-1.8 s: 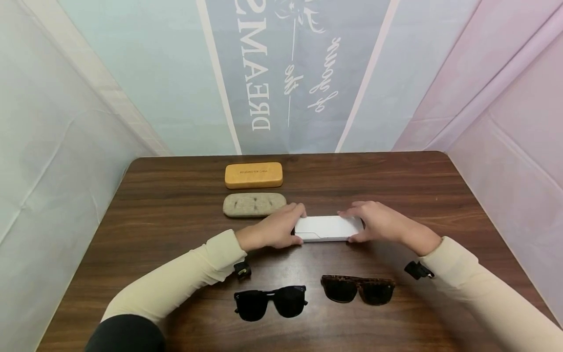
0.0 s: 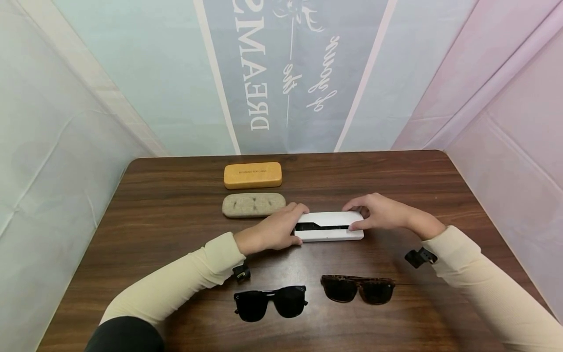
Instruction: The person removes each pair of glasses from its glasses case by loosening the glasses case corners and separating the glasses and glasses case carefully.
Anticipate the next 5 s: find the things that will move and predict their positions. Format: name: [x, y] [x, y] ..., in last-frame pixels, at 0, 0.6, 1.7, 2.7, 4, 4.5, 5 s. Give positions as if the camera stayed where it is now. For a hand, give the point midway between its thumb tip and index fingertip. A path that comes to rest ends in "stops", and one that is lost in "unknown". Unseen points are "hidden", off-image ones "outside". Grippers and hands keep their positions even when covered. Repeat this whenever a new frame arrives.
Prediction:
left hand: [311, 228] [311, 223] [313, 217] stops
right hand: [350, 223] [349, 210] [349, 202] [357, 196] [332, 217] [332, 220] [333, 223]

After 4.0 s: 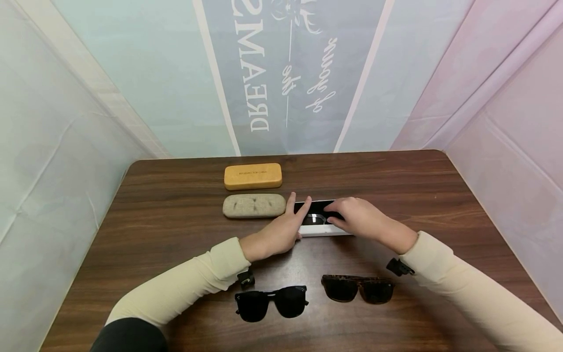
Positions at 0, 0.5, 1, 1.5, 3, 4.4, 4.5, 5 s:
brown rectangular thick-framed sunglasses: [324, 219] [323, 219] [323, 219] [322, 219] [324, 218] [337, 216] [339, 216] [347, 217]
right hand: [331, 217] [332, 220] [333, 223] [333, 224] [332, 221] [346, 216] [348, 216] [355, 217]

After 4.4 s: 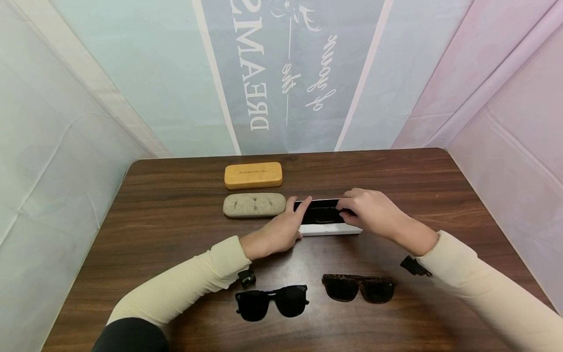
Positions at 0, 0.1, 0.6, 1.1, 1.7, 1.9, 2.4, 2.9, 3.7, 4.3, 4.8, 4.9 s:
brown rectangular thick-framed sunglasses: [338, 215] [340, 215] [347, 216] [351, 225] [352, 242] [351, 246] [351, 256] stops
right hand: [346, 215] [348, 215] [356, 216] [360, 227] [359, 243] [358, 248] [358, 256] [358, 258] [358, 257] [356, 253] [352, 238] [351, 235]

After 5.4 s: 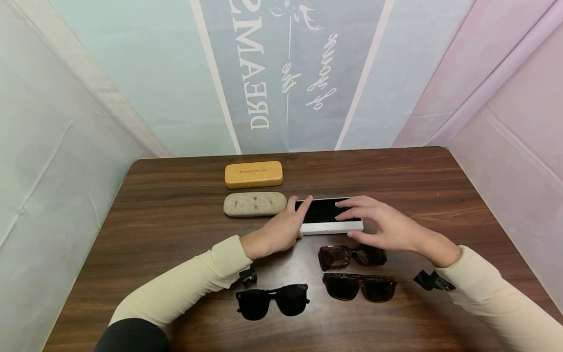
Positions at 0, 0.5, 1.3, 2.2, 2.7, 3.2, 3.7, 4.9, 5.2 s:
white glasses case: [329, 218] [329, 218] [329, 219] [329, 220] [330, 221] [330, 222] [330, 222] [332, 213] [332, 205]
left hand: [311, 215] [311, 215] [311, 215] [313, 222] [312, 228] [312, 229] [312, 230] [314, 220] [314, 212]
right hand: [348, 229] [345, 213] [351, 195] [349, 207] [349, 220] [350, 223] [347, 222] [351, 212] [352, 201]

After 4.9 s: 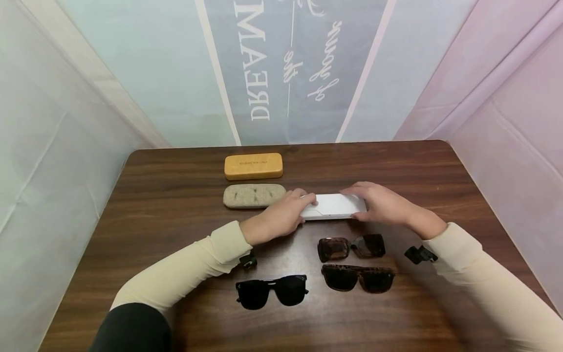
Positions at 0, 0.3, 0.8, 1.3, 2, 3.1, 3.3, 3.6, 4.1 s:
white glasses case: [333, 206] [332, 198] [329, 186] [326, 177] [319, 168] stops
left hand: [315, 213] [315, 205] [312, 190] [310, 178] [306, 168] [307, 160] stops
right hand: [352, 205] [353, 195] [350, 183] [346, 173] [340, 163] stops

